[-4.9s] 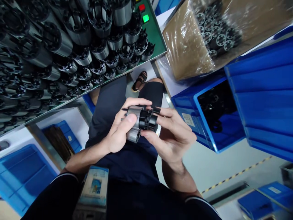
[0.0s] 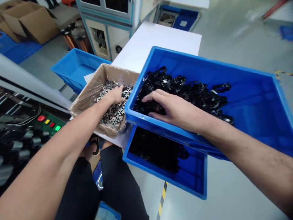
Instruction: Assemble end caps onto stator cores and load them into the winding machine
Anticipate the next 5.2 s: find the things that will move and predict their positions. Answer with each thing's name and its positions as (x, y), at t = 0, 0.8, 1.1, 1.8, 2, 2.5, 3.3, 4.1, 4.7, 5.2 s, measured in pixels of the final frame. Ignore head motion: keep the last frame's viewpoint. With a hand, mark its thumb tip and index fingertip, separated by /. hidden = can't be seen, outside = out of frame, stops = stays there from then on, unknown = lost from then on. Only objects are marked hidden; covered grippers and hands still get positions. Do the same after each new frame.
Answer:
pair of steel stator cores: hidden (93, 85) outside outside outside outside outside outside outside outside
right hand: (149, 114)/(142, 105) (157, 98)/(152, 87) (156, 97)/(163, 90) outside outside outside outside outside outside outside

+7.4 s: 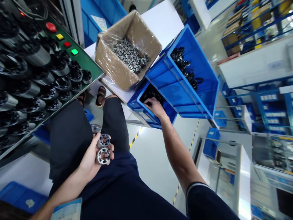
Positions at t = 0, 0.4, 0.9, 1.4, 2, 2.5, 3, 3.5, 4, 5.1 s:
pair of steel stator cores: (103, 149) (96, 145) (102, 139) (93, 146) (91, 146) (91, 147) (91, 147) (91, 149) (95, 147) (89, 149)
black plastic end cap: hidden hidden (128, 122) (105, 142) (99, 138) (101, 142) (99, 141) (97, 144) (95, 139) (96, 143)
black plastic end cap: hidden hidden (136, 128) (122, 136) (112, 133) (116, 139) (111, 139) (108, 145) (109, 144) (110, 135)
left hand: (99, 135)/(108, 137) (97, 130)/(102, 133) (104, 132)/(106, 129) (103, 139)/(102, 130) (79, 134)/(100, 126) (88, 143)/(104, 127) (82, 140)/(105, 125) (80, 140)/(106, 137) (83, 134)/(105, 123) (76, 144)/(102, 131)
right hand: (142, 105)/(143, 104) (147, 108)/(149, 104) (128, 126)/(127, 125) (113, 147)/(110, 145) (99, 153)/(98, 127) (101, 156)/(100, 136) (99, 153)/(100, 140) (102, 158)/(95, 143) (100, 151)/(92, 142) (101, 146)/(95, 139)

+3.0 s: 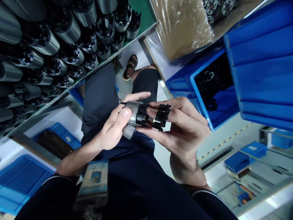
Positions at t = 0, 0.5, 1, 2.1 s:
black plastic end cap: (160, 117) (154, 124) (158, 123) (164, 112)
left hand: (124, 107)/(152, 96) (120, 106)/(145, 113) (122, 100)/(147, 95) (118, 110)/(142, 103)
right hand: (137, 128)/(147, 114) (138, 134)/(143, 116) (137, 126)/(140, 114) (142, 121)/(140, 111)

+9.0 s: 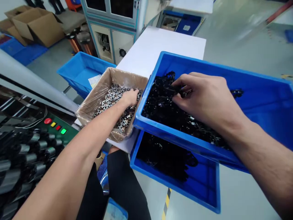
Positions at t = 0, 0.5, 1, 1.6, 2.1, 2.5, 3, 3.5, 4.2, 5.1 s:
pair of steel stator cores: hidden (114, 94) outside outside outside outside outside outside outside outside
left hand: (142, 101)/(141, 96) (117, 90)/(120, 89) outside outside outside outside outside outside outside outside
right hand: (176, 94)/(169, 90) (179, 82)/(174, 79) outside outside outside outside outside unknown

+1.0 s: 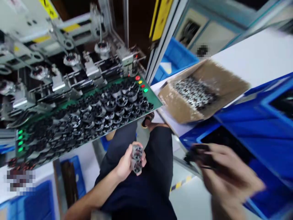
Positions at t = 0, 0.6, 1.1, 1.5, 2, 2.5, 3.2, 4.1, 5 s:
pair of steel stator cores: (137, 159) (128, 161) (126, 159) (125, 158) (124, 155) (124, 153) (125, 154) (127, 152) (140, 165)
black pronged end cap: (192, 156) (130, 161) (133, 156) (132, 155) (128, 150) (127, 147) (130, 148) (132, 147) hidden
black pronged end cap: (204, 157) (136, 155) (140, 152) (140, 154) (148, 147) (142, 155) (133, 165) (135, 162) hidden
left hand: (134, 141)/(142, 148) (122, 149)/(138, 142) (125, 153)/(137, 144) (123, 154)/(137, 146) (126, 149)/(133, 145) (118, 141)/(130, 141) (121, 146)/(134, 141) (124, 143)/(134, 141) (139, 146)/(144, 156)
right hand: (178, 159)/(184, 156) (134, 158)/(129, 159) (136, 155)/(136, 154) (133, 155)/(134, 156) (140, 152)/(137, 148) unknown

